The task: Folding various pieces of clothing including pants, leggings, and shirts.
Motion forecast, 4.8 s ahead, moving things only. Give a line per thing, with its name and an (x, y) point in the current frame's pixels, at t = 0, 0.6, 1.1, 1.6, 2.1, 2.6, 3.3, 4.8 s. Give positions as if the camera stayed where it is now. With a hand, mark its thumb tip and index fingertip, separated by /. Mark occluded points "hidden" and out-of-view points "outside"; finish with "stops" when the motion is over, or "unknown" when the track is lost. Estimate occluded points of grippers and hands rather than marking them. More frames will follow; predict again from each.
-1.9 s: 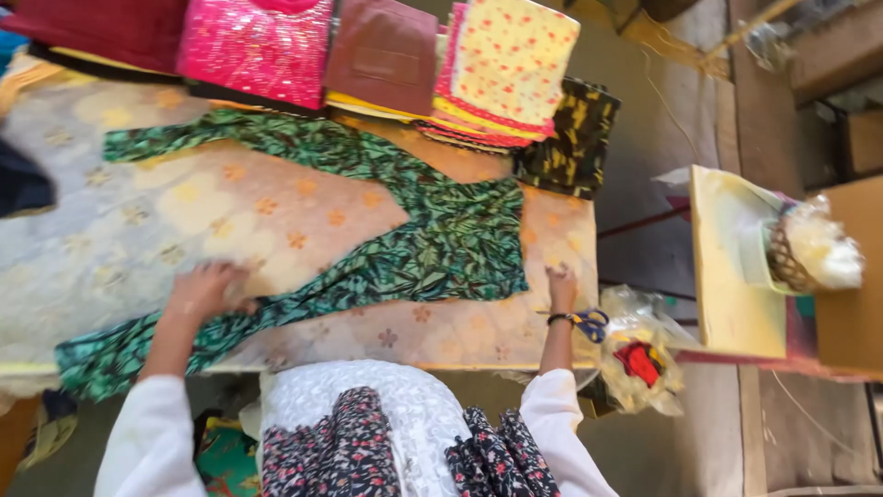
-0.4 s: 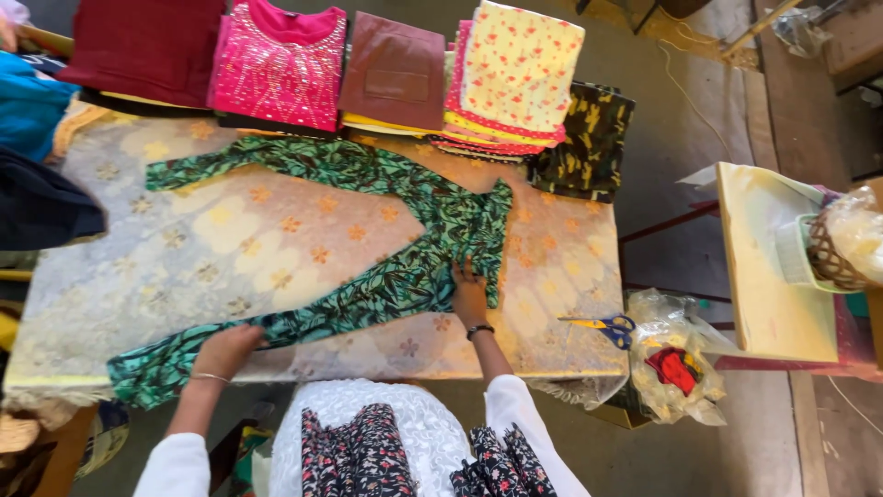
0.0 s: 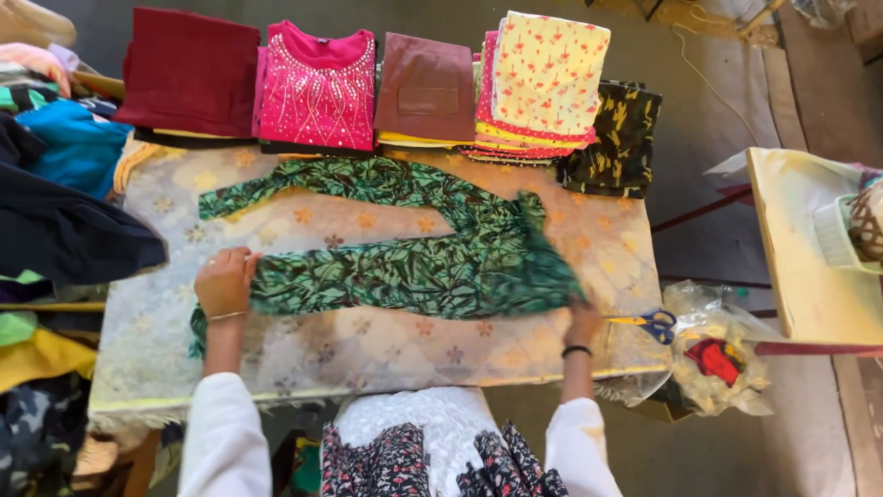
green leaf-print leggings: (407, 272) (383, 291) (387, 291) (380, 226) (386, 228) (395, 282) (407, 296) (420, 307)
left hand: (266, 260)/(256, 259) (282, 295)/(293, 299) (257, 301)/(254, 303) (236, 195)/(237, 200) (197, 235)/(196, 236) (189, 316)/(199, 324) (184, 311)/(182, 307) (516, 305)/(519, 306)
right hand: (572, 298)/(579, 287) (554, 335)/(551, 339) (566, 329)/(563, 334) (557, 250)/(553, 246) (607, 254)/(604, 252) (614, 300)/(611, 301) (605, 290)/(619, 288) (596, 295)/(597, 289)

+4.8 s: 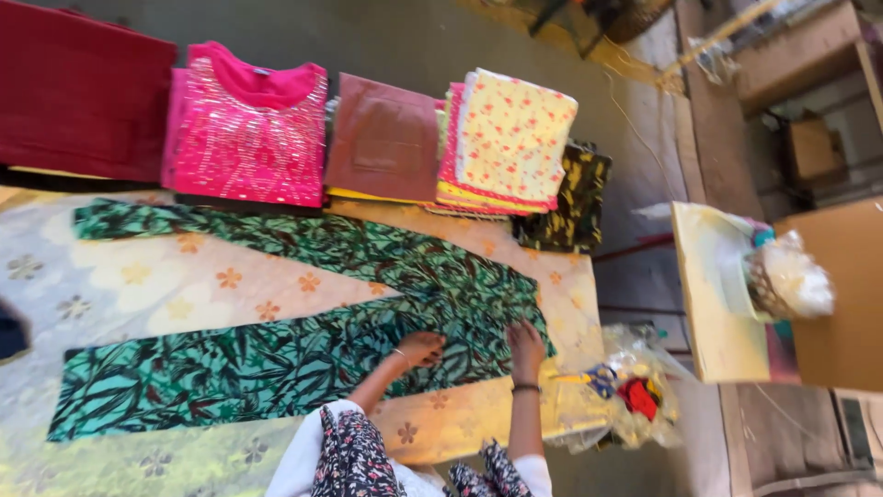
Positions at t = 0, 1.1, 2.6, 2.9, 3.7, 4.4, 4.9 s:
green leaf-print leggings: (338, 345) (320, 333) (324, 333) (321, 331) (310, 331) (315, 329) (308, 325)
left hand: (443, 340)/(446, 339) (404, 320)/(418, 327) (57, 358)/(37, 367) (28, 354)/(43, 338) (2, 394)/(2, 392) (30, 379)/(32, 391) outside/(2, 405)
right hand: (521, 325)/(522, 317) (518, 329)/(513, 337) (511, 311)/(502, 329) (511, 312)/(504, 321) (509, 319)/(515, 320) (507, 311)/(514, 315) (503, 313)/(501, 313)

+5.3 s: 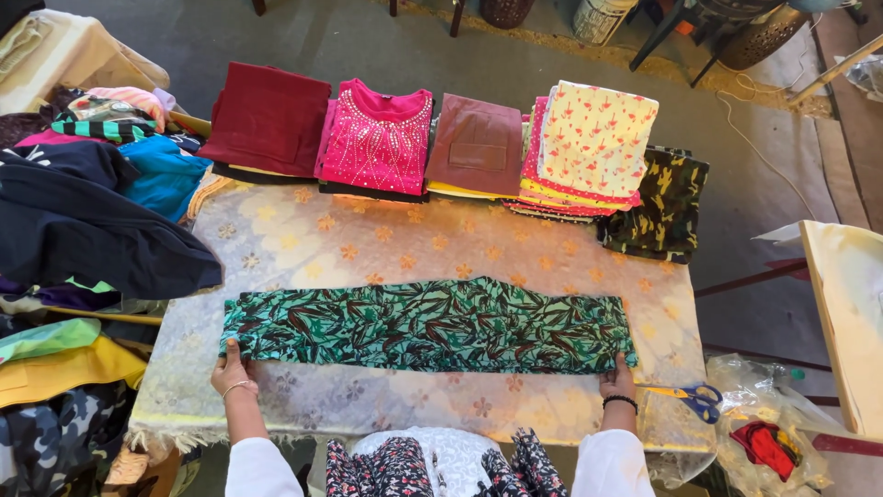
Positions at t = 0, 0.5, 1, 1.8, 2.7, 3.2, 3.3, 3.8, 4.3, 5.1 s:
green leaf-print leggings: (430, 327) (428, 328) (426, 330) (458, 261) (437, 306) (448, 306) (450, 303) (456, 310) (457, 315) (448, 324)
left hand: (229, 335)/(234, 343) (221, 345)/(228, 346) (224, 345)/(230, 347) (207, 223)/(210, 230) (248, 303)/(247, 308) (259, 297)/(259, 299) (255, 295)/(253, 299) (270, 299)/(254, 291) (270, 297)/(261, 301) (275, 289)/(265, 285)
right hand: (621, 350)/(621, 351) (617, 353)/(618, 356) (619, 352)/(619, 352) (719, 279)/(725, 281) (644, 348)/(651, 349) (438, 349)/(439, 328) (431, 351)/(432, 333) (435, 350)/(426, 331) (442, 351)/(432, 341) (533, 298)/(531, 286)

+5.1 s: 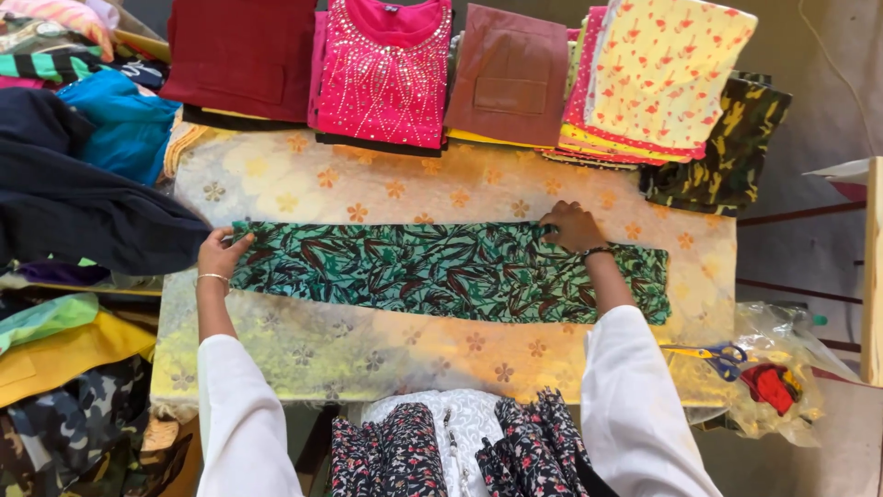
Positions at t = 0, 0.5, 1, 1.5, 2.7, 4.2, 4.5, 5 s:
green leaf-print leggings: (448, 271) (451, 269) (463, 266) (460, 254) (459, 258) (448, 257) (447, 260) (446, 267)
left hand: (251, 236)/(239, 229) (249, 230)/(245, 229) (262, 235)/(244, 232) (293, 245)/(296, 244) (256, 225)/(251, 224) (244, 225)/(233, 238) (245, 225)/(238, 234) (245, 221)/(242, 228)
right hand: (543, 242)/(542, 226) (550, 230)/(558, 223) (540, 253)/(545, 236) (509, 307)/(509, 298) (515, 308)/(515, 303) (659, 280)/(663, 286) (652, 275)/(656, 291) (657, 275)/(658, 239)

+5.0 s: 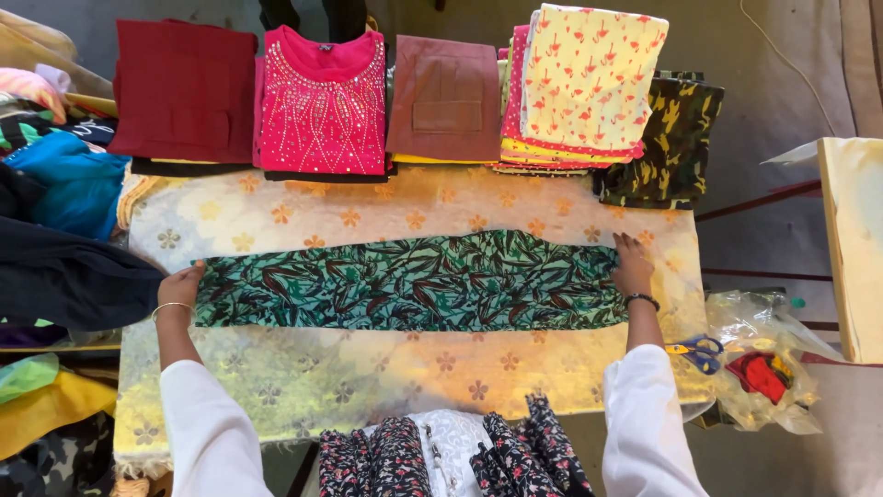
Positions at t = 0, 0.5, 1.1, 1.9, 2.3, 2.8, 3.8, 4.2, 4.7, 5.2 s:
green leaf-print leggings: (411, 283) (416, 277) (420, 210) (422, 271) (410, 264) (419, 261) (423, 273) (422, 277) (421, 277) (427, 270)
left hand: (204, 259)/(203, 267) (205, 250)/(200, 255) (181, 263)/(180, 252) (204, 294)/(190, 301) (222, 286)/(216, 297) (222, 289)/(214, 297) (226, 270)/(208, 278) (224, 260)/(213, 263) (207, 271)/(194, 263) (303, 267)/(306, 251)
right hand: (622, 266)/(618, 231) (616, 258)/(617, 250) (660, 238)/(658, 234) (541, 309)/(539, 296) (500, 308)/(509, 299) (528, 300)/(529, 293) (532, 299)/(532, 288) (494, 242)/(480, 219) (483, 235)/(478, 230) (483, 235)/(474, 218)

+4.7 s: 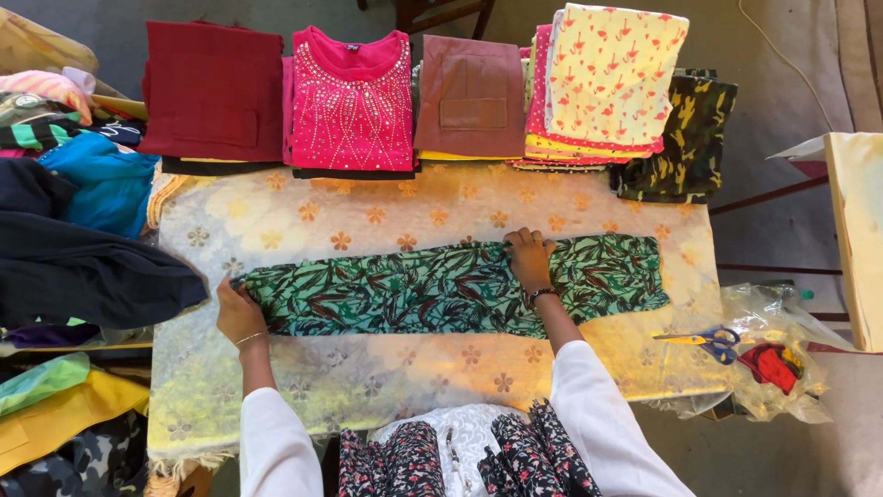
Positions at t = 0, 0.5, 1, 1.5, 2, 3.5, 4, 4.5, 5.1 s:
green leaf-print leggings: (450, 289) (454, 282) (415, 271) (429, 261) (446, 269) (460, 280) (471, 282) stops
left hand: (241, 284)/(229, 276) (355, 281)/(358, 266) outside outside/(566, 488) (564, 364)/(571, 355) (554, 329)/(561, 340) (565, 329)/(568, 344) (567, 329)/(570, 344) (573, 327)/(576, 342)
right hand: (509, 247)/(504, 242) (509, 246)/(500, 230) (426, 284)/(414, 267) (584, 259)/(590, 242) (661, 283)/(674, 283) (637, 249)/(645, 248) (653, 274)/(665, 245) (663, 291)/(660, 262) (667, 281)/(669, 249)

